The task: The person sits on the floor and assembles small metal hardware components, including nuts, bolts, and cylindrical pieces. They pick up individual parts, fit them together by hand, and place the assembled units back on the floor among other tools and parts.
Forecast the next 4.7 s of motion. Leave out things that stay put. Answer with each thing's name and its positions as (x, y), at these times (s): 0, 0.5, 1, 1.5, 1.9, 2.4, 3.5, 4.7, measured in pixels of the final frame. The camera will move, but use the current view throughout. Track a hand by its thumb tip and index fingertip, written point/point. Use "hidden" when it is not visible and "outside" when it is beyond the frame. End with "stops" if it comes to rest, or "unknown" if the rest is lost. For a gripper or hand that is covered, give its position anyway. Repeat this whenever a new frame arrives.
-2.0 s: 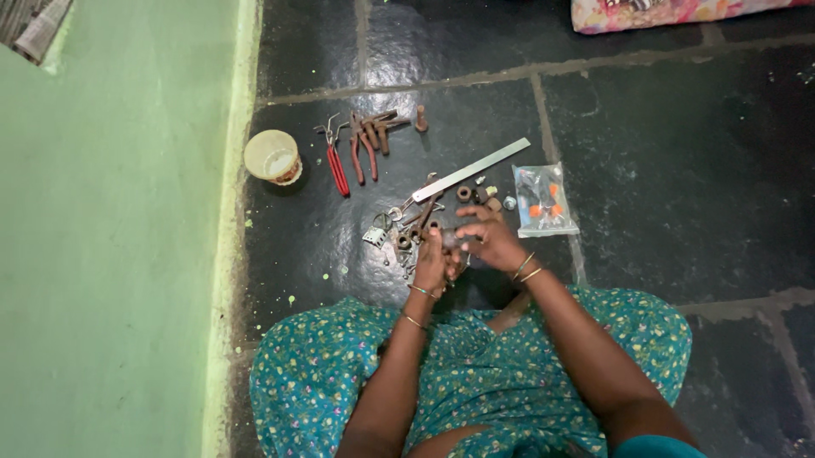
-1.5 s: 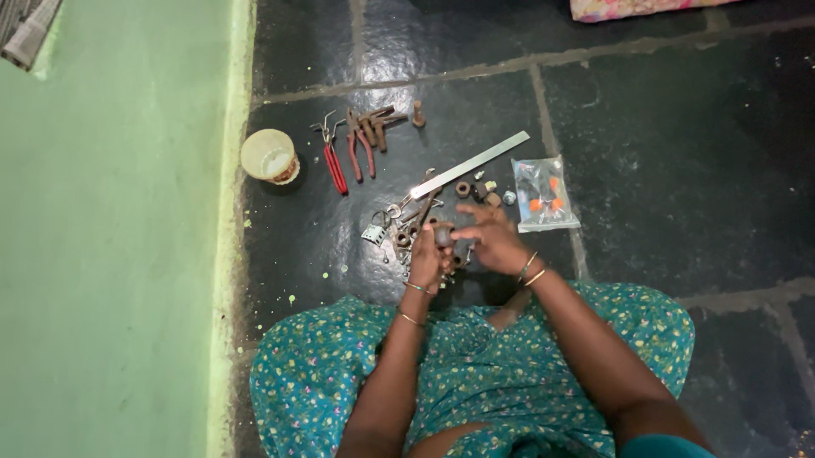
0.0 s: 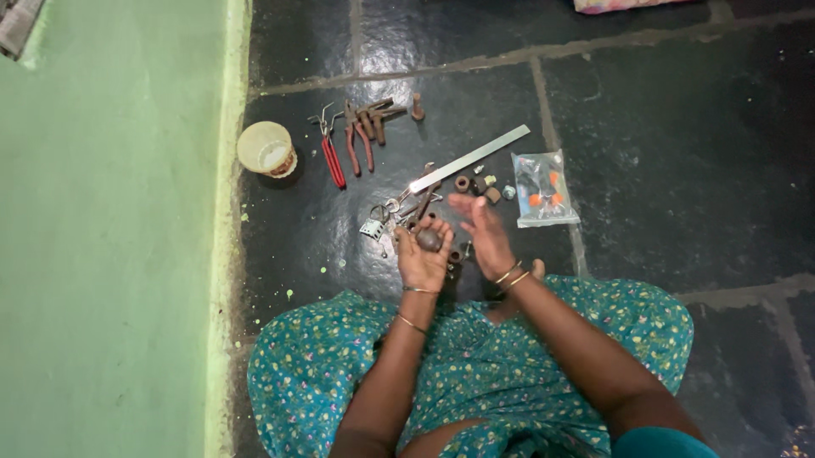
dark metal cylindrical socket: (429, 239) (459, 226) (454, 223) (459, 126) (452, 112) (447, 118) (476, 114) (476, 114)
rusty bolt with nut: hidden hidden hidden (423, 225) (423, 225) (423, 225) (426, 228) (449, 247)
left hand: (395, 229)/(426, 221) (462, 236)/(438, 205) (427, 228)/(434, 221) (458, 235)/(459, 232) (463, 239)/(466, 235) (468, 241)/(470, 236) (490, 259)/(484, 260) (439, 241)/(438, 239)
right hand: (482, 200)/(454, 202) (497, 198)/(454, 214) (459, 215)/(455, 210) (450, 136)/(456, 123) (447, 122)/(452, 112) (451, 120)/(446, 115) (430, 226)/(419, 217) (463, 252)/(461, 244)

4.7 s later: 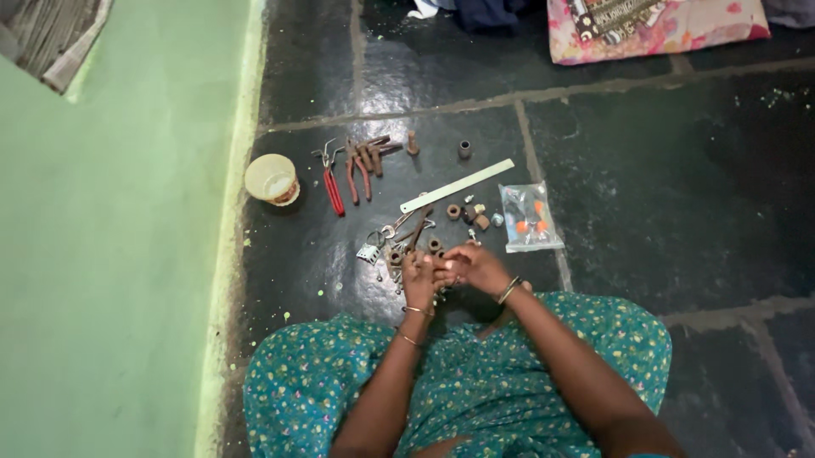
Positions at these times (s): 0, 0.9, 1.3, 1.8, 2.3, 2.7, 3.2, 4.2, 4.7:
rusty bolt with nut: (437, 263) (447, 252) (447, 251) (452, 249) stops
left hand: (427, 255)/(426, 255) (438, 251)/(440, 256) (435, 247)/(452, 264) (442, 250)/(454, 261) (450, 258)/(448, 243) (449, 254)/(451, 246) (452, 259)/(449, 246) (444, 253)/(450, 250) (445, 250)/(460, 264)
right hand: (449, 266)/(447, 259) (455, 241)/(453, 248) (448, 245)/(453, 245) (455, 235)/(458, 239) (458, 233)/(462, 248) stops

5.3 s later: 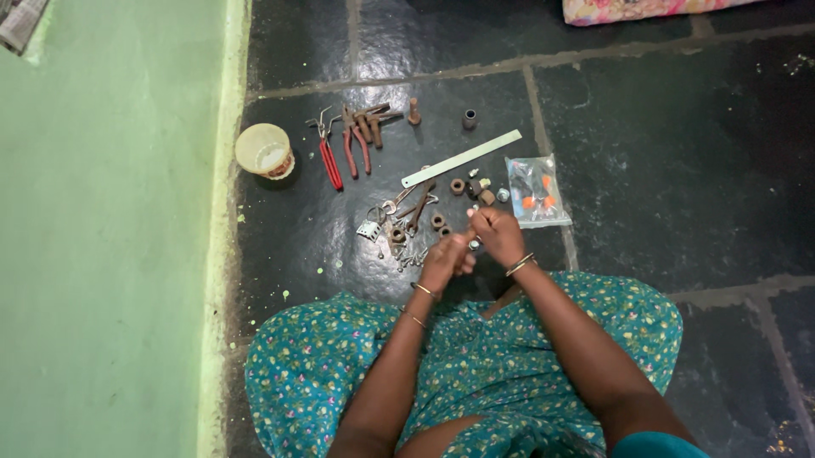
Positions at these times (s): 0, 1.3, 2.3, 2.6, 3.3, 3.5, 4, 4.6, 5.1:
rusty bolt with nut: (466, 237) (451, 231) (441, 239) stops
left hand: (459, 241)/(466, 241) (433, 234)/(460, 231) (433, 226)/(435, 238) (429, 228)/(437, 236) (424, 227)/(433, 233) (425, 227)/(434, 236) stops
right hand: (470, 213)/(473, 230) (449, 247)/(455, 229) (451, 236)/(457, 241) (446, 240)/(451, 235) (444, 247)/(443, 222) (443, 244)/(442, 232) (446, 248)/(440, 224) (449, 240)/(449, 224) (448, 243)/(443, 229)

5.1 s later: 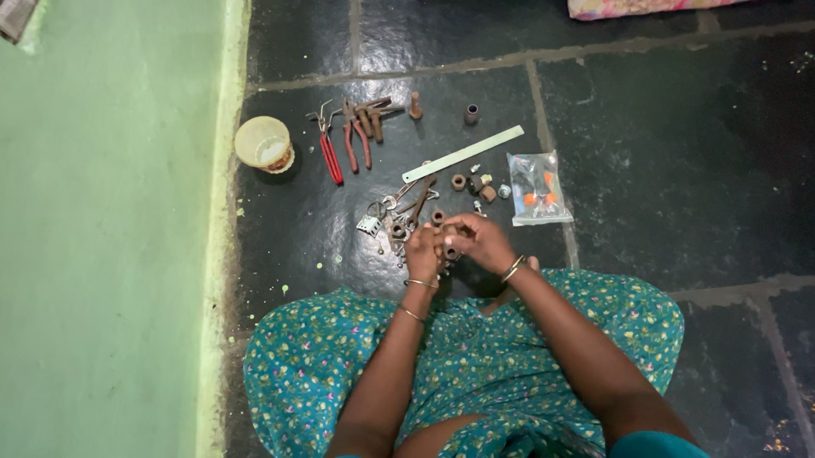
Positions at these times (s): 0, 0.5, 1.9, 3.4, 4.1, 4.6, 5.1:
dark metal cylindrical socket: (471, 113) (471, 113) (471, 113) hidden (473, 89) (450, 91) (450, 91)
rusty bolt with nut: (443, 234) (441, 235) (457, 233) (437, 77) (436, 97) stops
perforated silver metal bracket: (368, 224) (368, 224) (368, 224) (368, 224) (368, 224) (376, 221) (396, 216)
left hand: (428, 224)/(439, 232) (426, 225)/(435, 232) (456, 232)/(452, 222) (465, 210)/(466, 209) (471, 220)/(472, 219) (488, 244)/(482, 232) (490, 252)/(482, 239)
right hand: (448, 239)/(443, 224) (452, 245)/(445, 222) (457, 242)/(454, 229) (453, 98)/(454, 89) (479, 106)/(481, 93) (375, 214)/(361, 192) (390, 220)/(381, 197)

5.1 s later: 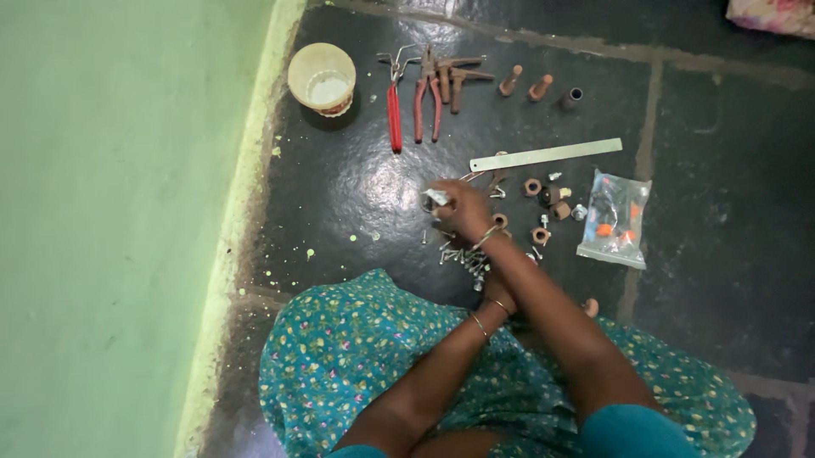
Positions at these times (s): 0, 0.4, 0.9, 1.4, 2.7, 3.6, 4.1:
perforated silver metal bracket: (437, 197) (496, 179) (494, 214) (504, 220) (510, 222) (504, 221) (499, 222)
left hand: (533, 276)/(528, 258) (519, 260)/(520, 253) (490, 217)/(486, 199) (508, 225)/(503, 206) (516, 236)/(511, 213) (504, 226)/(507, 213) (497, 222)/(503, 214)
right hand: (437, 215)/(434, 185) (491, 201)/(492, 172) (498, 232)/(494, 202) (517, 219)/(511, 213) (525, 229)/(521, 202) (519, 231)/(519, 216) (515, 227)/(513, 210)

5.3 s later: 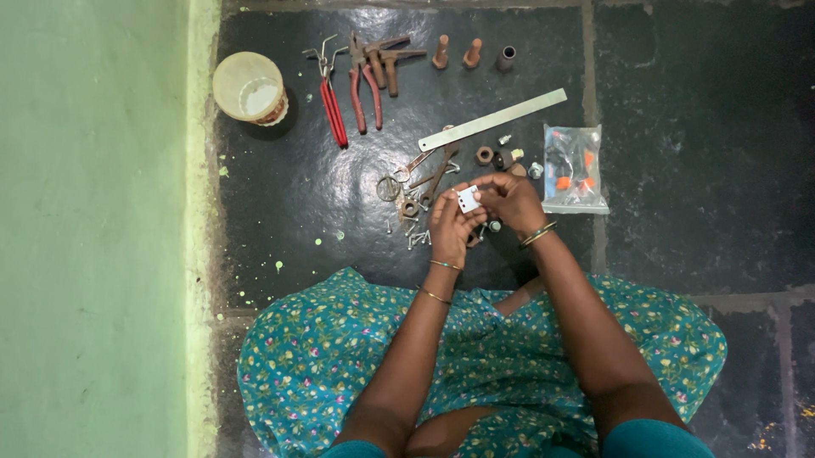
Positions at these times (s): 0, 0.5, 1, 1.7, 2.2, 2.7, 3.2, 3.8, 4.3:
perforated silver metal bracket: (469, 198) (466, 199) (465, 196) (516, 123) (513, 59) (508, 62) (510, 53) (518, 44) (510, 57)
left hand: (451, 194)/(464, 187) (447, 196)/(460, 190) (454, 199)/(454, 183) (462, 202)/(461, 193) (475, 202)/(477, 196) (483, 206)/(484, 199) (485, 208)/(486, 201) stops
right hand: (475, 194)/(472, 187) (479, 203)/(473, 190) (478, 201)/(476, 191) (528, 130)/(524, 125) (521, 63)/(518, 60) (519, 65)/(516, 63) (522, 53)/(521, 50) (530, 45)/(526, 42) (523, 55)/(521, 52)

